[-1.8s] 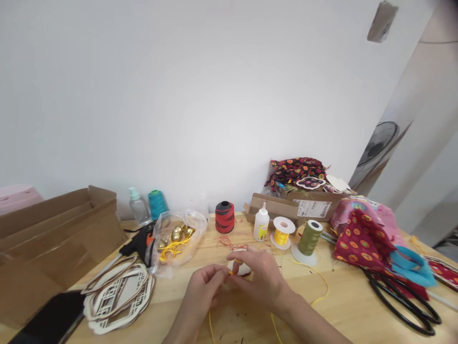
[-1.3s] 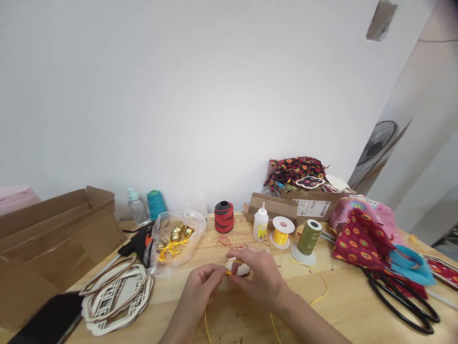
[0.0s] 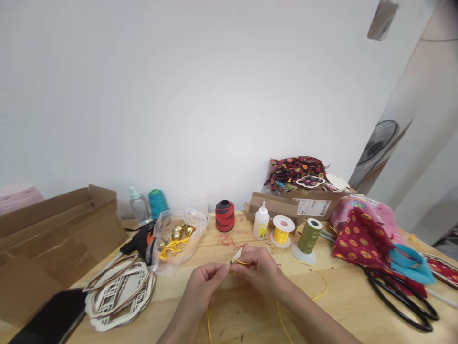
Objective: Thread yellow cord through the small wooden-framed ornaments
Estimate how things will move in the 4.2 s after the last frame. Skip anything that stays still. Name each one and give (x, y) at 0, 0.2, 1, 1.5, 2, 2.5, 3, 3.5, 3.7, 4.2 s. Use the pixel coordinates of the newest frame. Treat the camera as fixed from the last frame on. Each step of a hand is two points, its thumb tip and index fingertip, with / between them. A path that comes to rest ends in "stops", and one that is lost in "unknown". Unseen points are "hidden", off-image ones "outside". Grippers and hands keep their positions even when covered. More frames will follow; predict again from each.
small wooden-framed ornament: (237, 256) (237, 267) (243, 269) (243, 270) (245, 268) (245, 254) (245, 255) (241, 255) (242, 253) (244, 252)
yellow cord: (233, 263) (235, 273) (236, 273) (236, 274) (239, 277) (228, 271) (230, 269) (229, 266) (228, 267) (232, 266)
left hand: (230, 265)/(233, 277) (234, 269)/(234, 280) (235, 268)/(240, 270) (236, 270)/(242, 266) (236, 272)/(241, 270) (232, 269)/(235, 272) (232, 266)/(233, 283) (230, 267)/(234, 265) (229, 268)/(231, 265) (234, 269)/(230, 256)
right hand: (232, 265)/(232, 274) (235, 258)/(235, 274) (240, 250)/(237, 260) (241, 250)/(239, 260) (246, 246)/(249, 258) (231, 274)/(220, 268) (235, 274)/(230, 280) (235, 270)/(235, 276) (239, 270)/(230, 275) (234, 267)/(233, 275)

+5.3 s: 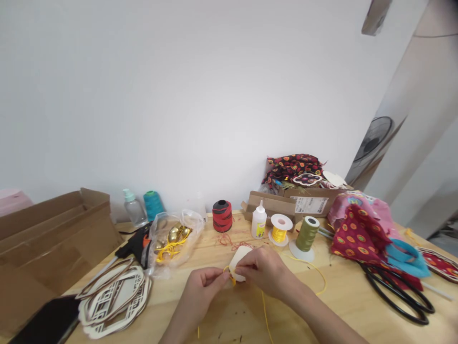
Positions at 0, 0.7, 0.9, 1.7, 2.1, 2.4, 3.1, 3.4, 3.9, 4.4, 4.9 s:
small wooden-framed ornament: (239, 262) (240, 265) (239, 264) (235, 260) (238, 267) (240, 268) (243, 273) (239, 271) (242, 275) (237, 273) (235, 257)
yellow cord: (232, 277) (229, 271) (230, 270) (231, 268) (231, 271) (233, 272) (236, 276) (234, 276) (236, 276) (225, 272) (224, 263)
left hand: (233, 272)/(237, 275) (229, 268)/(232, 269) (231, 267)/(232, 268) (231, 270)/(232, 273) (231, 269)/(231, 272) (232, 272)/(234, 267) (239, 280)/(239, 274) (239, 278)/(238, 280) (238, 278)/(239, 281) (226, 267)/(227, 278) (220, 262)/(222, 262)
right hand: (241, 268)/(244, 281) (242, 248)/(237, 258) (243, 248)/(238, 255) (243, 252)/(238, 262) (249, 247)/(244, 254) (247, 245)/(242, 250) (247, 241)/(242, 245) (247, 241)/(241, 247) (245, 243)/(241, 249) (246, 241)/(241, 250) (237, 254)/(253, 294)

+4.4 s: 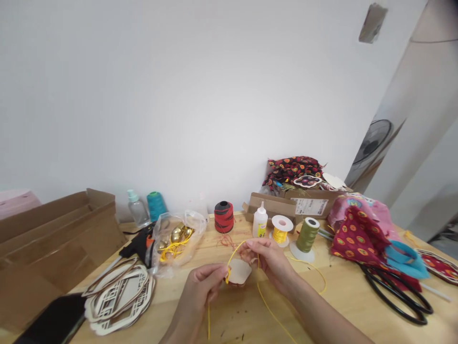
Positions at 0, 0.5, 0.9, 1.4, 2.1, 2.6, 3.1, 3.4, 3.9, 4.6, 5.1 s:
small wooden-framed ornament: (239, 272) (237, 256) (237, 247) (235, 258) (235, 253) (236, 255) stops
yellow cord: (228, 271) (227, 262) (233, 262) (232, 272) (233, 273) (234, 272) (233, 273) (228, 271) (230, 273) (232, 270) (237, 278)
left hand: (228, 267)/(230, 277) (222, 261)/(225, 261) (232, 261)/(235, 265) (234, 264)/(237, 269) (236, 266)/(236, 267) (235, 268)/(236, 269) (236, 272)/(236, 278) (234, 274)/(236, 279) (232, 272)/(233, 270) (230, 270)/(226, 253) (233, 275)/(229, 257)
right hand: (248, 241)/(243, 250) (240, 253)/(255, 292) (240, 245)/(241, 273) (236, 258)/(231, 248) (237, 260)/(235, 268) (236, 258)/(237, 267) (237, 275)/(226, 269) (236, 276)/(227, 279) (238, 273)/(236, 279) (236, 273)/(235, 278) (238, 269)/(235, 274)

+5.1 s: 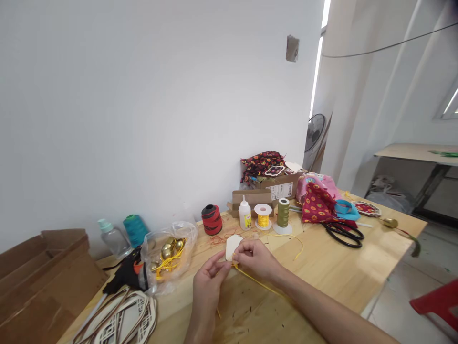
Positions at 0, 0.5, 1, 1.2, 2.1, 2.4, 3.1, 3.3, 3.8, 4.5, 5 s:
small wooden-framed ornament: (233, 247) (235, 250) (235, 248) (236, 249) (237, 252) (238, 255) (238, 258) (237, 257) (235, 255) (234, 249) (232, 247)
left hand: (232, 263)/(225, 252) (231, 261)/(226, 253) (234, 263)/(231, 258) (235, 264)/(235, 263) (237, 260)/(235, 255) (238, 263)/(237, 259) (236, 257)/(237, 257) (235, 257)/(237, 261) (236, 258)/(239, 261) (238, 258)/(240, 260) (234, 258)/(233, 252)
right hand: (235, 257)/(233, 262) (254, 265)/(244, 271) (237, 263)/(240, 273) (241, 259)/(240, 267) (247, 245)/(243, 249) (245, 245)/(242, 251) (231, 251)/(229, 256) (233, 248)/(231, 255) (237, 248)/(236, 257) stops

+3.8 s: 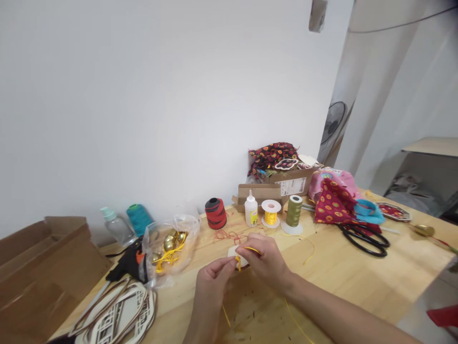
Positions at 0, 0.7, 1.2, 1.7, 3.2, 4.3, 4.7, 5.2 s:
small wooden-framed ornament: (238, 256) (237, 249) (236, 246) (236, 251) (244, 259) (239, 258) (237, 254) (239, 258)
left hand: (239, 260)/(242, 262) (241, 259)/(243, 261) (237, 258)/(236, 251) (244, 263)/(244, 258) (243, 263)/(242, 259) (246, 265)/(245, 265) (241, 261)/(243, 259) (245, 265)/(247, 265)

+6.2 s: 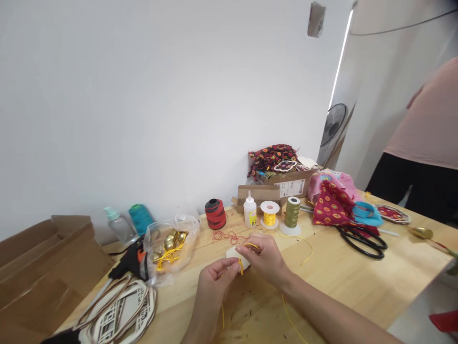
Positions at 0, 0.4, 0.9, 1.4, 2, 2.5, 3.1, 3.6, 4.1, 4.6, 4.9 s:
small wooden-framed ornament: (237, 257) (236, 255) (236, 257) (236, 258) (233, 249) (233, 248) (234, 248) (234, 253) stops
left hand: (240, 263)/(240, 263) (241, 264)/(243, 264) (238, 263)/(239, 267) (239, 262)/(238, 265) (233, 262)/(234, 272) (233, 259)/(234, 259) (236, 262)/(229, 250) (233, 260)/(226, 251) (236, 263)/(235, 258) (238, 264)/(239, 266) (240, 266)/(239, 263)
right hand: (237, 246)/(242, 258) (237, 249)/(242, 260) (238, 245)/(245, 257) (248, 255)/(230, 250) (238, 264)/(232, 269) (237, 260)/(236, 264) (233, 259)/(229, 266) (307, 202)/(301, 239) (237, 262)/(235, 272) (238, 258)/(240, 266) (239, 255)/(239, 262)

